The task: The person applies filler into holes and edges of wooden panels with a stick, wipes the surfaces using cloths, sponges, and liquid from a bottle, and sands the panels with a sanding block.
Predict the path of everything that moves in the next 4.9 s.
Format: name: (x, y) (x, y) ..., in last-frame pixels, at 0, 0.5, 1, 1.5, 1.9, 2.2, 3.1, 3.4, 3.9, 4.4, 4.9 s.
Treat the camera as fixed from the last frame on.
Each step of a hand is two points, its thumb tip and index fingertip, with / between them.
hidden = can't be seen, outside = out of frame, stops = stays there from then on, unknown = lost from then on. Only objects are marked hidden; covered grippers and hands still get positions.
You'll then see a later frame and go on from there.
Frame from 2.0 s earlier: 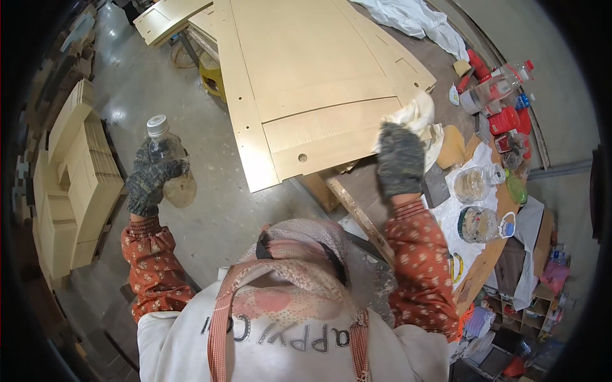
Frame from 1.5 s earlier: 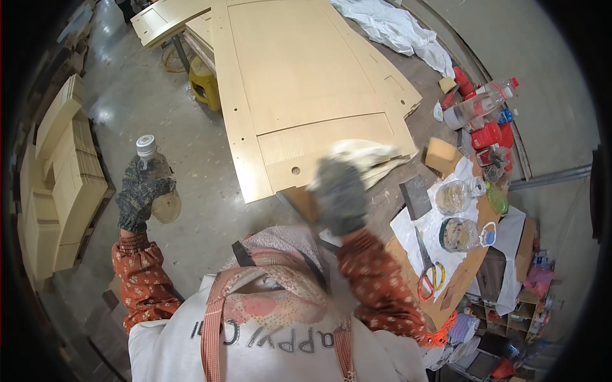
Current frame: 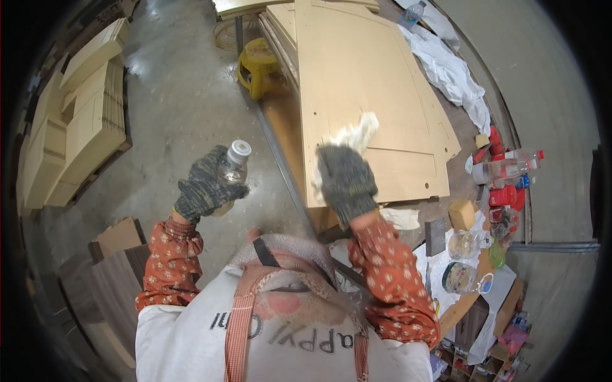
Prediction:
small clear bottle with white cap: (229, 177) (307, 117) (471, 153) (471, 179) stops
cream wiping cloth: (349, 143) (431, 247) (426, 238) (428, 236) (428, 236) (449, 226) (476, 203) stops
narrow cream rag strip: (400, 219) (400, 219) (400, 219) (400, 219) (400, 219) (436, 206) hidden hidden hidden hidden hidden
orange sponge block: (462, 214) (462, 214) (462, 214) (462, 214) (462, 214) (462, 214) (461, 207) (478, 221) (349, 243) (314, 226) (395, 227)
left hand: (247, 192)/(231, 153) (304, 151)/(303, 97) (471, 155)/(470, 141) (457, 179)/(456, 161) (362, 152)/(369, 123) (288, 152)/(286, 144) (269, 163)/(271, 158) (291, 166)/(292, 160) (317, 169)/(321, 163) (321, 175)/(331, 166) (298, 171)/(304, 161)
right hand: (321, 168)/(320, 152) (450, 238)/(454, 231) (383, 244)/(401, 233) (386, 247)/(400, 235) (392, 246)/(402, 233) (442, 231)/(456, 227) (450, 222)/(468, 201) (476, 232)/(480, 211) (350, 252)/(360, 232) (308, 249)/(310, 224) (387, 229)/(402, 211)

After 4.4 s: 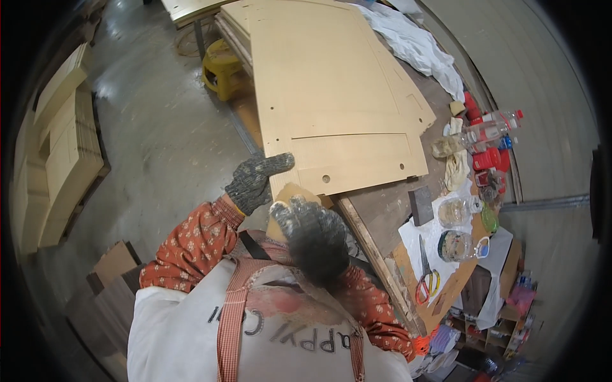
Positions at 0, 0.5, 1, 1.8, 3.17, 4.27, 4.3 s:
orange sponge block: (290, 210) (372, 200) (418, 198) (416, 207) (422, 173) (189, 87) (188, 95)
cream grooved wooden panel: (327, 84) (321, 89) (308, 86) (284, 100) (310, 103) (334, 92) (334, 95)
left hand: (288, 160)/(298, 150) (266, 160)/(272, 150) (213, 145)/(220, 139) (227, 187)/(231, 185) (228, 48)/(224, 49) (244, 42)/(245, 53) (245, 44)/(246, 54)
right hand: (289, 235)/(286, 210) (366, 203)/(378, 183) (407, 201)/(426, 184) (401, 211)/(431, 198) (422, 180)/(435, 184) (173, 98)/(197, 73) (174, 102)/(204, 82)

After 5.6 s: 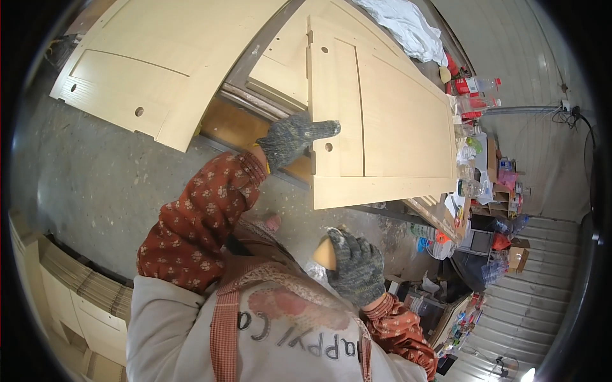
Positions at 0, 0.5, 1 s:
orange sponge block: (327, 253) (358, 220) (432, 198)
cream grooved wooden panel: (392, 119) (396, 132) (397, 133)
left hand: (333, 137)/(329, 127) (295, 140)/(313, 122) (295, 121)/(282, 107)
right hand: (329, 259)/(331, 229) (346, 235)/(367, 204) (419, 200)/(436, 189)

